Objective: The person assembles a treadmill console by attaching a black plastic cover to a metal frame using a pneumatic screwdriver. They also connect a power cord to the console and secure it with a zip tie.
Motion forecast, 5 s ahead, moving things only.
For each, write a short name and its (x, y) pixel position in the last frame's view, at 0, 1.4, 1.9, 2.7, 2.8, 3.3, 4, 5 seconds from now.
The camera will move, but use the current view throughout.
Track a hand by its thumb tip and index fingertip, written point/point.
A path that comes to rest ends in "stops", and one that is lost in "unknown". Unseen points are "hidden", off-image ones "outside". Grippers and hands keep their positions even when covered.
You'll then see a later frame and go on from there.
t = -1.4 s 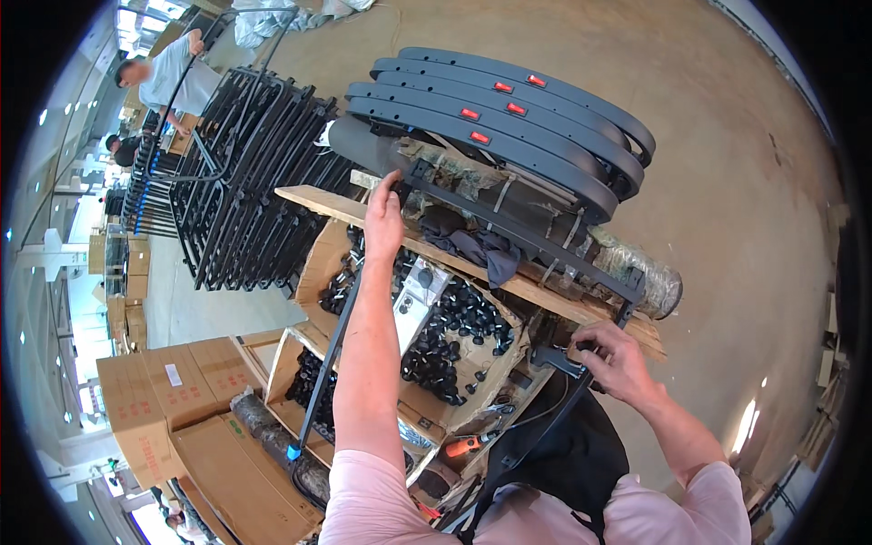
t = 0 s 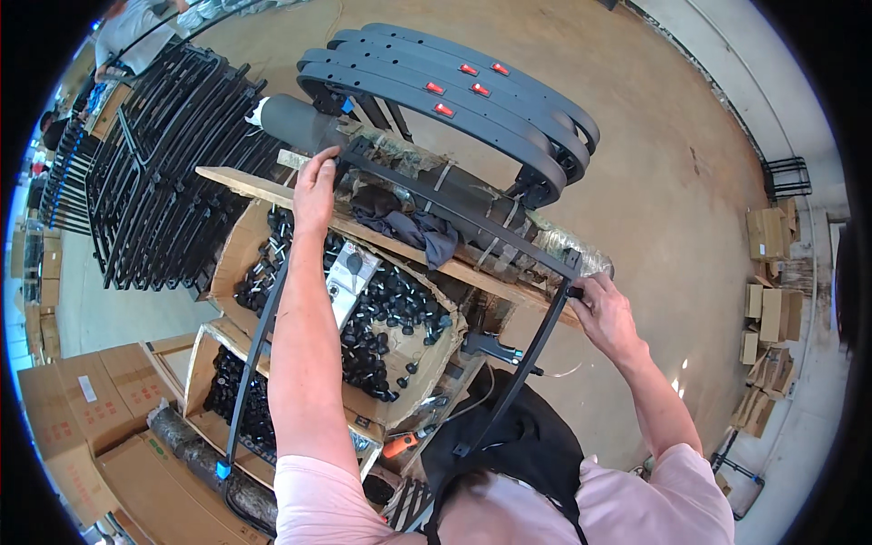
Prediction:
black tubular metal frame with blue clips: (277, 293) (277, 289) (276, 296) (271, 306) (269, 309) (265, 323) (262, 325) (301, 242)
left hand: (334, 164)/(338, 150) (341, 162)/(339, 148) (337, 159)/(339, 147) (346, 161)/(341, 148) (344, 160)/(339, 146) (344, 160)/(341, 146) (346, 157)/(345, 146) (291, 158)/(259, 156)
right hand: (576, 304)/(579, 286) (576, 302)/(582, 288) (570, 291)/(582, 278) (572, 285)/(589, 272) (568, 280)/(584, 266) (589, 316)/(598, 283) (601, 299)/(603, 289) (566, 292)/(589, 290)

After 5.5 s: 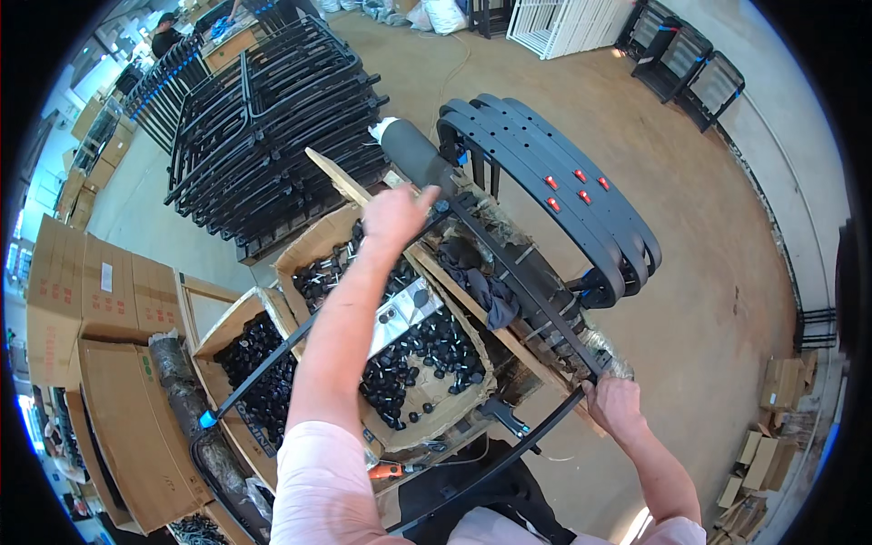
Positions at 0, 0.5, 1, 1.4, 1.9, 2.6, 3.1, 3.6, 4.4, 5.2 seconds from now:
black tubular metal frame with blue clips: (311, 323) (316, 318) (289, 344) (290, 343) (286, 347) (285, 348) (283, 350) (303, 337) (296, 343) (296, 339)
black threaded knob: (590, 383) (562, 392) hidden hidden hidden hidden hidden hidden hidden hidden
left hand: (429, 192)/(402, 200) (379, 333)/(379, 318) (404, 516)/(405, 517) (405, 512)/(405, 516) (402, 508)/(403, 516) (402, 509)/(401, 517) (397, 500)/(395, 499) (369, 323)/(363, 319) (371, 274)/(360, 277) (359, 281)/(356, 288)
right hand: (586, 385)/(604, 388) (532, 292)/(530, 286) (455, 191)/(462, 191) (455, 197)/(452, 188) (440, 204)/(463, 185) (437, 204)/(464, 185) (438, 197)/(459, 185) (435, 202)/(459, 188) (437, 202)/(442, 185) (430, 197)/(442, 186)

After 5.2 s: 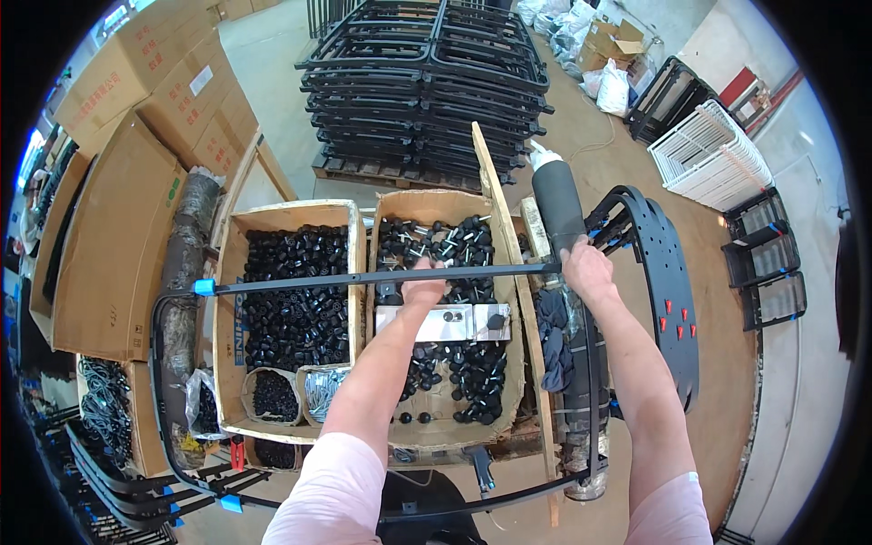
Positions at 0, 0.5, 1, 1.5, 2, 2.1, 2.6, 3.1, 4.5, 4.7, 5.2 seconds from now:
black tubular metal frame with blue clips: (357, 278) (348, 278) (348, 278) (348, 278) (329, 279) (337, 280) (329, 283) (329, 281) (335, 280) (332, 282) (332, 288)
black threaded knob: hidden (440, 368) (327, 279) (316, 275) (323, 270) (324, 269) (331, 265) hidden hidden hidden hidden
black threaded knob: hidden (424, 354) (337, 450) (289, 478) (298, 499) (316, 503) (371, 521) (386, 513) (394, 502) (387, 507) (386, 508)
left hand: (439, 268)/(429, 271) (434, 358)/(428, 353) (338, 459)/(346, 438) (293, 487)/(296, 468) (307, 506)/(302, 486) (320, 512)/(315, 492) (378, 531)/(377, 513) (385, 524)/(392, 504) (394, 516)/(399, 494) (387, 520)/(384, 487) (392, 528)/(391, 504)
right hand: (561, 248)/(574, 246) (439, 345)/(438, 347) (372, 278)/(369, 261) (359, 265)/(367, 254) (355, 265)/(375, 261) (363, 266)/(376, 268) (336, 257)/(346, 239) (349, 263)/(363, 251) (361, 263)/(373, 248) (376, 270)/(380, 251) (379, 257)/(383, 246)

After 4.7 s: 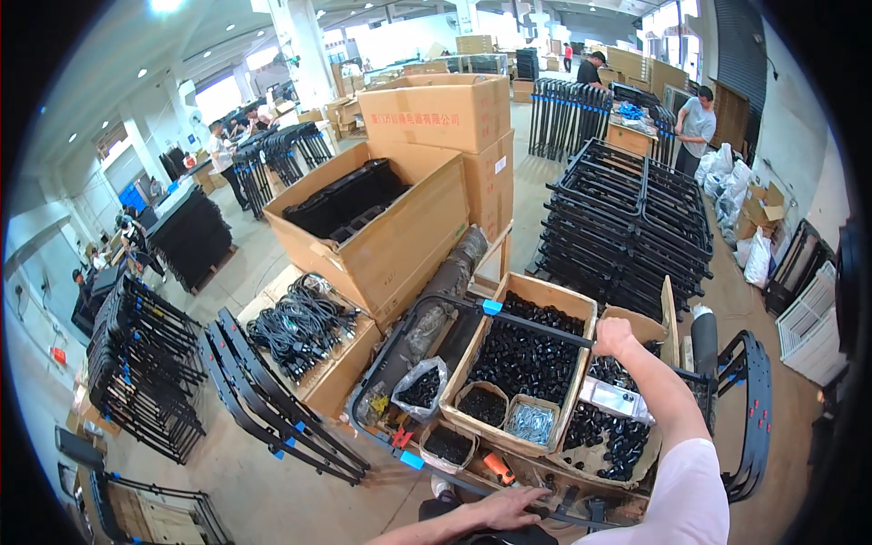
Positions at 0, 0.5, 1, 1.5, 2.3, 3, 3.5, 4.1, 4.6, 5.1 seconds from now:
black power cord with wire leads: hidden hidden hidden hidden hidden hidden (301, 307) (315, 291) (229, 264) (403, 411)
black threaded knob: (541, 508) (543, 506) (546, 510) (543, 507) (549, 508) (548, 510) (548, 511) (567, 515) stops
left hand: (536, 518)/(548, 492) (540, 522)/(547, 506) (539, 520)/(555, 508) (539, 518)/(548, 507) (542, 514)/(553, 509) (508, 478)/(517, 447) (321, 315)/(322, 317) (321, 289)/(322, 297) (221, 257)/(236, 254) (406, 428)/(411, 429)
right hand: (603, 348)/(606, 339) (607, 341)/(609, 336) (612, 337)/(613, 334) (608, 340)/(610, 338) (597, 341)/(600, 332) (573, 397)/(580, 381) (546, 509)/(566, 504) (570, 526)/(581, 524) (572, 526)/(581, 520) (562, 524)/(566, 519)

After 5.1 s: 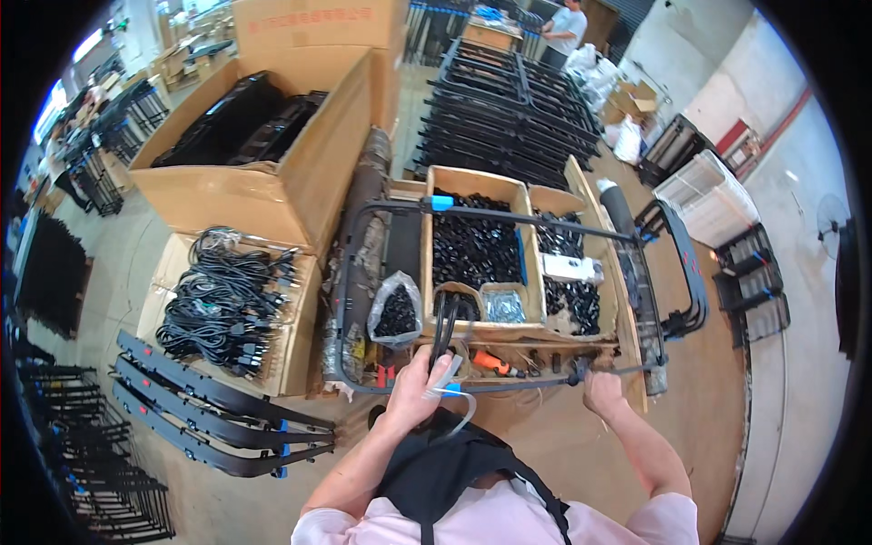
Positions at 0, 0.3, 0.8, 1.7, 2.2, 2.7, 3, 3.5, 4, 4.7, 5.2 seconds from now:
black power cord with wire leads: (441, 341) (449, 356) (458, 360) (442, 364) (464, 367) (454, 386) (474, 394) (544, 409) (526, 442) (443, 450) (402, 439)
left hand: (444, 358)/(440, 357) (448, 375)/(435, 357) (452, 389)/(444, 376) (439, 385)/(446, 386) (453, 381)/(462, 400) (444, 391)/(451, 413) (447, 420)/(442, 425) (457, 379)/(456, 368) (472, 409)/(475, 408) (418, 419)/(421, 422) (389, 405)/(391, 409)
right hand: (585, 385)/(584, 379) (586, 388)/(586, 388) (583, 388)/(580, 382) (538, 379)/(552, 377) (496, 290)/(479, 295) (556, 258)/(549, 256) (570, 262)/(553, 260) (552, 399)/(535, 400) (523, 439)/(517, 432) (451, 449)/(449, 442) (411, 439)/(412, 435)

